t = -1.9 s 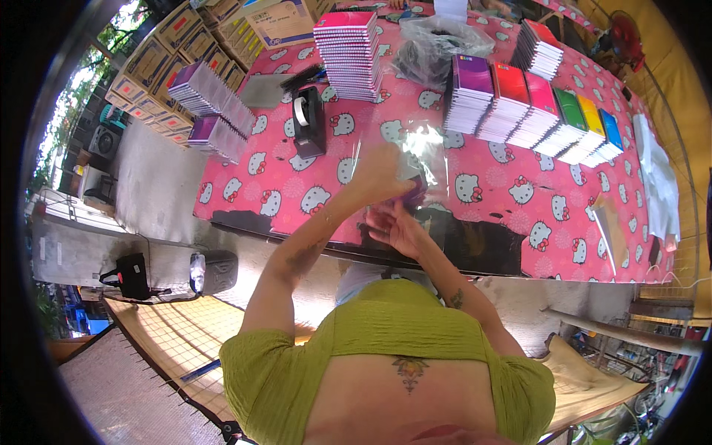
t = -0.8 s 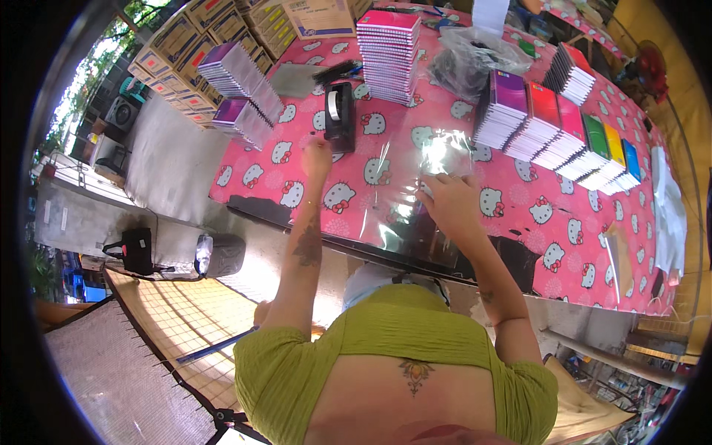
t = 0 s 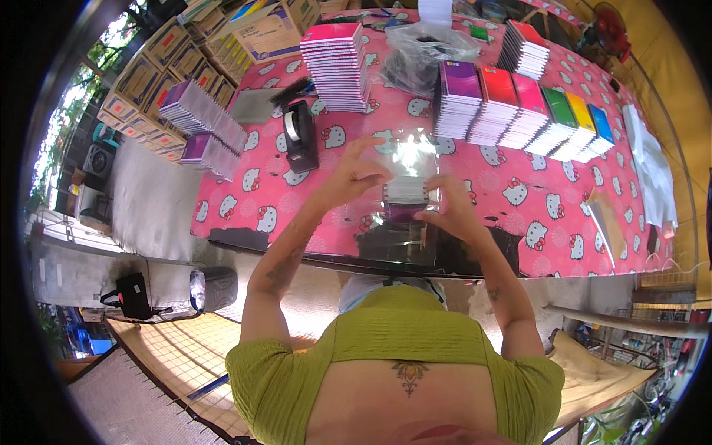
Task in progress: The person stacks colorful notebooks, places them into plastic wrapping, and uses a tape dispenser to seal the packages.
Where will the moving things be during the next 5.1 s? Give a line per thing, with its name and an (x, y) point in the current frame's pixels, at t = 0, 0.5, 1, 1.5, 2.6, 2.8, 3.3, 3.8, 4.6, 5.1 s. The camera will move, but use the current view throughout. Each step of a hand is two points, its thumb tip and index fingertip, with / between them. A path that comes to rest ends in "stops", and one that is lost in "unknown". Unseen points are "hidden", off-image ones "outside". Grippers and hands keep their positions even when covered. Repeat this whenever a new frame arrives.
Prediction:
plastic-wrapped notebook bundle with purple cover: (406, 197) (404, 200) (405, 196) (405, 205) (407, 191) (408, 195) (403, 193) (198, 152) (211, 137) (211, 137)
blue spiral notebook: (601, 122) (601, 122) (601, 122) (601, 122) (601, 122) (601, 122) (601, 122) (601, 122) (601, 122) (606, 163)
left hand: (383, 183)/(391, 176) (408, 170)/(399, 139) (397, 188)/(403, 169) (404, 187)/(399, 180) (301, 155)/(294, 155) (402, 174)/(399, 164) (380, 190)/(385, 173) (195, 161)/(193, 169) (342, 126)/(333, 109) (575, 129)/(580, 117)
right hand: (419, 214)/(423, 184) (408, 212)/(402, 189) (416, 199)/(412, 167) (414, 194)/(415, 170) (416, 184)/(420, 169) (418, 184)/(423, 167) (439, 184)/(435, 167) (465, 188)/(469, 177) (551, 172)/(565, 160) (598, 185)/(601, 177)

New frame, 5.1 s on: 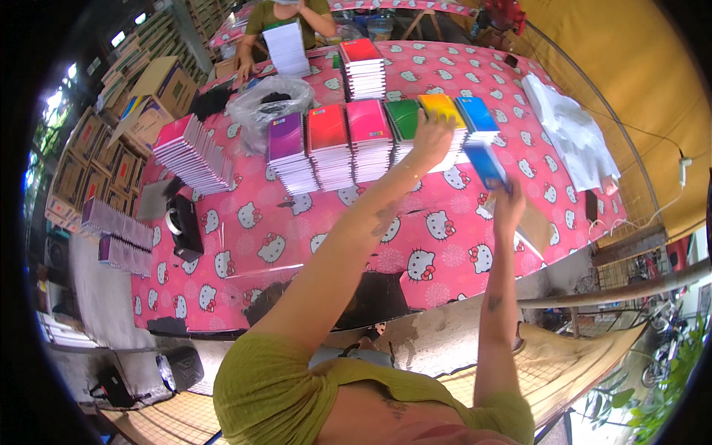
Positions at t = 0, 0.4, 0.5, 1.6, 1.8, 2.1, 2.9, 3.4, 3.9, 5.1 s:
blue spiral notebook: (486, 166) (402, 273) (402, 273) hidden hidden hidden hidden hidden hidden hidden
yellow spiral notebook: (442, 110) (407, 222) (392, 255) (368, 266) (368, 266) hidden hidden hidden hidden hidden
pink spiral notebook: (367, 120) (367, 120) (367, 120) (373, 116) (380, 169) (383, 256) hidden hidden hidden hidden
yellow spiral notebook: hidden (452, 116) (452, 116) (445, 114) (416, 223) (405, 253) hidden hidden hidden hidden
green spiral notebook: hidden hidden hidden (424, 126) (424, 126) (424, 126) (424, 126) (424, 126) (404, 232) hidden
purple spiral notebook: (286, 136) (286, 136) (286, 136) (286, 136) (286, 136) (286, 136) (286, 136) (370, 186) (387, 245) hidden
stack of assorted colorful notebooks: hidden hidden hidden hidden hidden hidden hidden hidden (392, 253) (374, 256)
left hand: (452, 137)/(456, 120) (389, 253)/(404, 239) (375, 277)/(387, 258) (375, 140)/(379, 119) (365, 170)/(372, 142) (381, 282)/(391, 265) (331, 182)/(316, 169) (353, 177)/(359, 166) (378, 249)/(378, 236) (371, 274)/(358, 235)
right hand: (496, 189)/(498, 179) (426, 247)/(417, 240) (427, 201)/(427, 183) (459, 141)/(460, 127) (421, 248)/(421, 235) (434, 177)/(438, 160) (430, 248)/(437, 241) (422, 240)/(423, 237) (394, 238)/(398, 236) (365, 271)/(382, 235)

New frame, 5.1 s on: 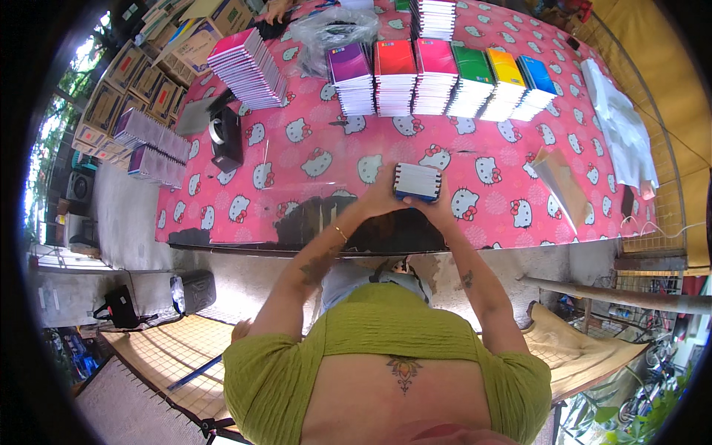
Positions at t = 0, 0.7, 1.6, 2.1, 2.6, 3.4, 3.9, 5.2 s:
stack of assorted colorful notebooks: (417, 182) (403, 165) (300, 176) stops
clear plastic wrapping sheet: (317, 178) (317, 178) (317, 178) (308, 180) (307, 174) (305, 179) (307, 181) (307, 163)
left hand: (410, 204)/(402, 163) (406, 170)/(381, 150) (296, 165)/(286, 173) (280, 192)/(282, 191) (278, 219)/(281, 212) (278, 217)/(282, 216) (278, 218)/(280, 213) (274, 169)/(278, 166)
right hand: (404, 200)/(426, 166) (413, 182)/(425, 158) (319, 173)/(332, 175) (334, 189)/(340, 190) (336, 214)/(334, 207) (334, 219)/(333, 211) (343, 216)/(341, 208) (294, 206)/(295, 184)

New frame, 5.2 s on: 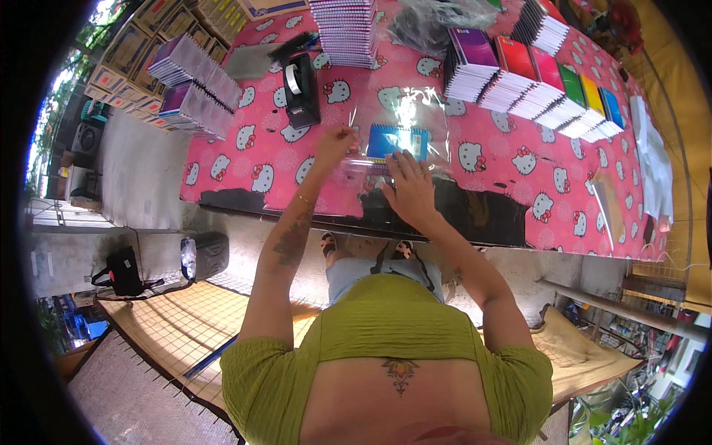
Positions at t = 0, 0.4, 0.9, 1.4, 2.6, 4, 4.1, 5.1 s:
left hand: (357, 135)/(358, 132) (362, 125)/(364, 134) (394, 112)/(394, 105) (396, 107)/(401, 95) (398, 144)/(401, 139) (298, 100)/(297, 102) (297, 105)/(298, 107) (394, 170)/(375, 166)
right hand: (387, 180)/(393, 157) (377, 184)/(382, 158) (377, 183)/(382, 157) (382, 183)/(382, 157) (391, 177)/(393, 154) (406, 171)/(409, 150) stops

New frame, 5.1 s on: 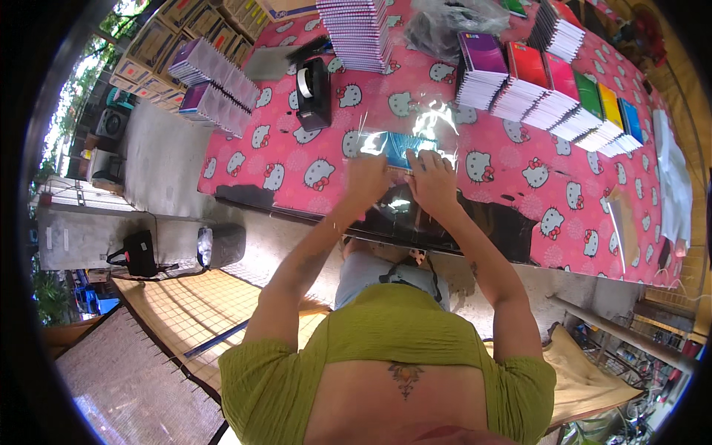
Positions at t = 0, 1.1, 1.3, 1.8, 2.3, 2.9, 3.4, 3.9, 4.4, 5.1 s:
clear plastic wrapping sheet: (407, 151) (392, 153) (386, 149) (398, 154) (407, 154) (408, 152) (411, 153) (408, 151) (400, 150) (401, 153)
left hand: (401, 175)/(384, 170) (314, 104)/(315, 106) (310, 117)/(310, 119) (384, 139)/(391, 124) (409, 135)/(413, 126) (400, 147)/(402, 129) (408, 147)/(404, 138) (341, 107)/(330, 99) (299, 125)/(298, 127) (402, 121)/(403, 125)
right hand: (410, 176)/(413, 155) (415, 150)/(415, 133) (395, 156)/(394, 135) (388, 161)/(389, 139) (420, 178)/(413, 151) (418, 149)/(415, 120) (417, 156)/(416, 134) (417, 141)/(427, 121) (413, 143)/(421, 123) (417, 141)/(427, 121)

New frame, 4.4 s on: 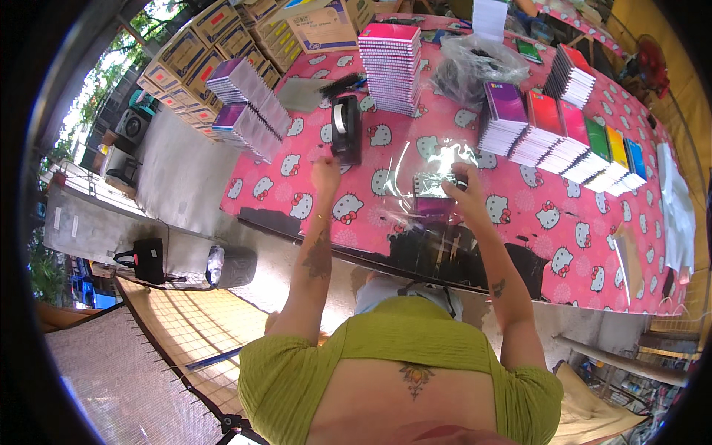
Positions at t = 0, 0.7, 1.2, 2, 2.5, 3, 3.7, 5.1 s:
stack of assorted colorful notebooks: (435, 194) (432, 194) (456, 192) (448, 201) stops
clear plastic wrapping sheet: (431, 191) (430, 194) (451, 198) (443, 198) (442, 199) (446, 199) (450, 194) (448, 199)
left hand: (334, 157)/(333, 159) (432, 164)/(432, 168) (452, 201)/(446, 163) (348, 140)/(344, 142) (358, 158)/(356, 157) (427, 187)/(436, 181) (444, 181)/(448, 160) (358, 139)/(349, 133)
right hand: (443, 186)/(451, 167) (447, 184)/(457, 166) (428, 237)/(428, 228) (438, 204)/(446, 185) (432, 205)/(438, 189) (459, 212)/(482, 185) (460, 192)/(461, 184) (457, 203)/(464, 184)

